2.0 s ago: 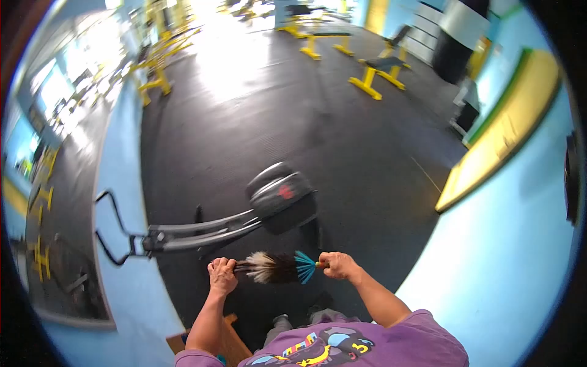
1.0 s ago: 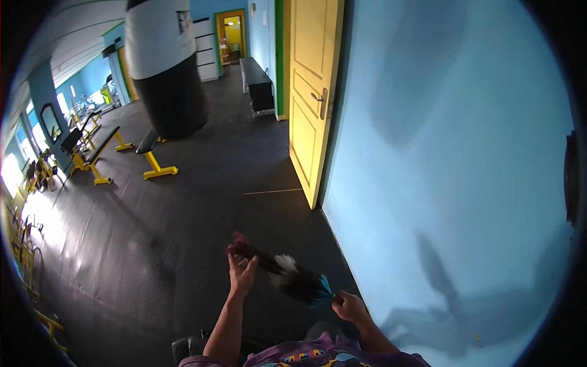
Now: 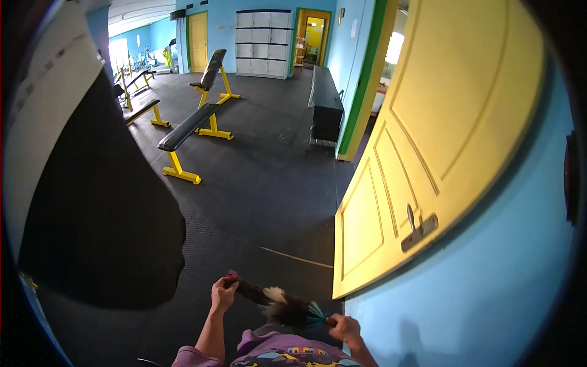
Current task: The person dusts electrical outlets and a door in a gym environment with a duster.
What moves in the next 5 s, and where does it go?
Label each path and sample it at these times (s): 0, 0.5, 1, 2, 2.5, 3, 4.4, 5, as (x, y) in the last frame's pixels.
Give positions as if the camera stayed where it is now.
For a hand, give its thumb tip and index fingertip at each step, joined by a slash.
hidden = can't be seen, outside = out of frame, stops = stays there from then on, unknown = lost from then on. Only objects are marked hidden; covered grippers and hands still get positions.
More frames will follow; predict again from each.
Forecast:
feather duster: (283, 306) (258, 206) (268, 137) (273, 82) (267, 71) (262, 65) (252, 54) (248, 51)
left hand: (236, 283)/(234, 280) (226, 206)/(219, 200) (239, 139)/(230, 138) (258, 77)/(257, 75) (256, 67)/(255, 65) (252, 63)/(252, 63) (245, 55)/(244, 55) (237, 51)/(236, 51)
right hand: (329, 325)/(331, 322) (301, 210)/(304, 209) (298, 141)/(299, 141) (287, 90)/(289, 91) (278, 76)/(280, 77) (272, 68)/(275, 68) (260, 54)/(261, 54) (252, 51)/(253, 52)

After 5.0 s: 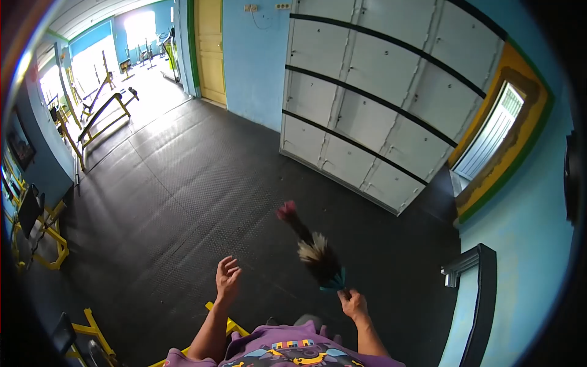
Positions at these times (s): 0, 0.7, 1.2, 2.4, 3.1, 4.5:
feather duster: (316, 254) (242, 123) (246, 94) (262, 6) (269, 6) (269, 18)
left hand: (240, 270)/(230, 258) (213, 119)/(211, 117) (226, 91)/(225, 88) (264, 21)/(267, 15) unknown
right hand: (339, 292)/(344, 294) (273, 133)/(278, 133) (266, 102)/(269, 103) (263, 9)/(266, 8) (264, 12)/(267, 9) (263, 24)/(266, 23)

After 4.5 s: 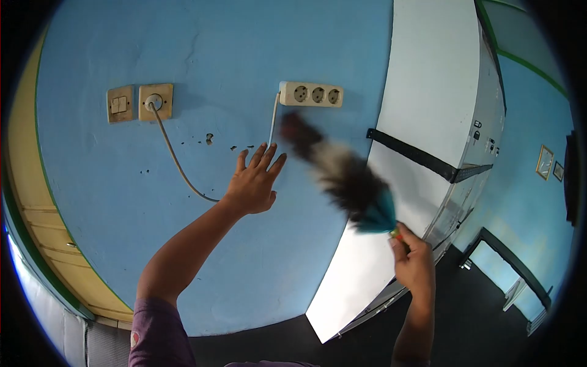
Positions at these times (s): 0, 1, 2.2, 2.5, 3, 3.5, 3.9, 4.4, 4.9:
feather duster: (344, 179) (255, 184) (202, 96) (151, 139) (164, 217) (145, 208) (137, 200) (117, 185) (133, 189)
left hand: (269, 192)/(281, 156) (179, 202)/(165, 163) (119, 200)/(108, 173) (99, 199)/(89, 174) (99, 188)/(90, 161) (82, 192)/(72, 165) (71, 192)/(61, 166) (64, 194)/(53, 167) (59, 199)/(48, 175)
right hand: (397, 238)/(401, 223) (283, 273)/(289, 258) (278, 144)/(281, 122) (202, 223)/(208, 189) (168, 297)/(176, 285) (132, 278)/(134, 277) (127, 275)/(133, 266) (121, 266)/(125, 254) (132, 272)/(139, 267)

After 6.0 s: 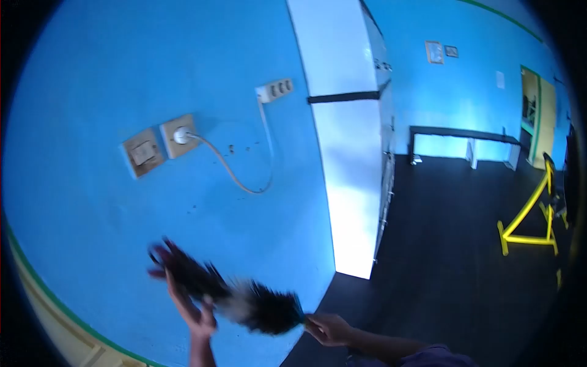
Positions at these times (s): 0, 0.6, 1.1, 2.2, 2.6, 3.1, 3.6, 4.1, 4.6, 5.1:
feather duster: (238, 299) (391, 313) (469, 269) (496, 174) (499, 161) (503, 149) (514, 142) (522, 139) (533, 143) (541, 143)
left hand: (204, 296)/(165, 272) (357, 298)/(351, 295) (455, 256)/(443, 250) (487, 164)/(484, 167) (491, 153)/(489, 156) (498, 141)/(495, 142) (507, 136)/(506, 137) (517, 135)/(516, 135) (528, 138)/(528, 138) (537, 139)/(536, 138)
right hand: (307, 329)/(303, 318) (429, 319)/(428, 317) (492, 281)/(493, 284) (510, 183)/(510, 183) (510, 169)/(511, 169) (512, 157)/(513, 158) (522, 148)/(523, 148) (529, 145)/(529, 146) (539, 149)/(539, 149) (546, 149)/(546, 149)

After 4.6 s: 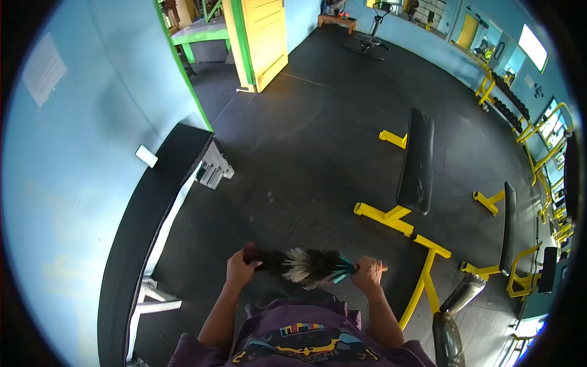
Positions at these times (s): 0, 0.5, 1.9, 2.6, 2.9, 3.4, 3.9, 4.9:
feather duster: (303, 266) (316, 146) outside outside outside outside outside outside
left hand: (260, 262)/(253, 251) (284, 136)/(275, 133) outside outside outside outside outside outside
right hand: (357, 268)/(359, 267) (360, 156)/(361, 155) (313, 8)/(315, 8) outside outside outside outside outside

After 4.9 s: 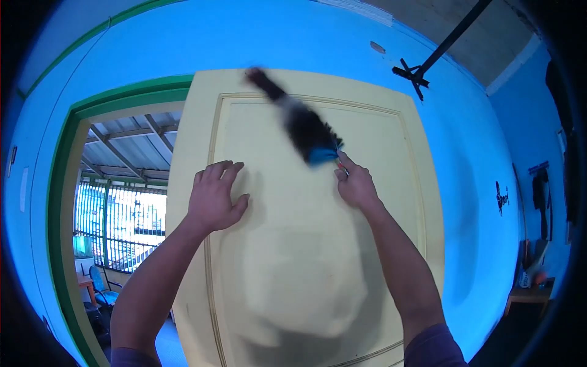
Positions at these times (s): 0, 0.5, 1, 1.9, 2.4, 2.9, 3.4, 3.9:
feather duster: (301, 124) (234, 116) (208, 135) (262, 246) (300, 140) (354, 154) (342, 252) (413, 210)
left hand: (243, 199)/(239, 166) (201, 202)/(194, 169) (176, 198)/(162, 164) (201, 235)/(191, 199) (240, 230)/(219, 193) (267, 237)/(249, 202) (326, 246)/(316, 210) (374, 245)/(372, 212)
right hand: (345, 168)/(349, 152) (280, 154)/(281, 134) (262, 174)/(257, 156) (346, 276)/(335, 259) (377, 171)/(367, 164) (403, 216)/(396, 207) (407, 266)/(401, 256) (424, 268)/(428, 252)

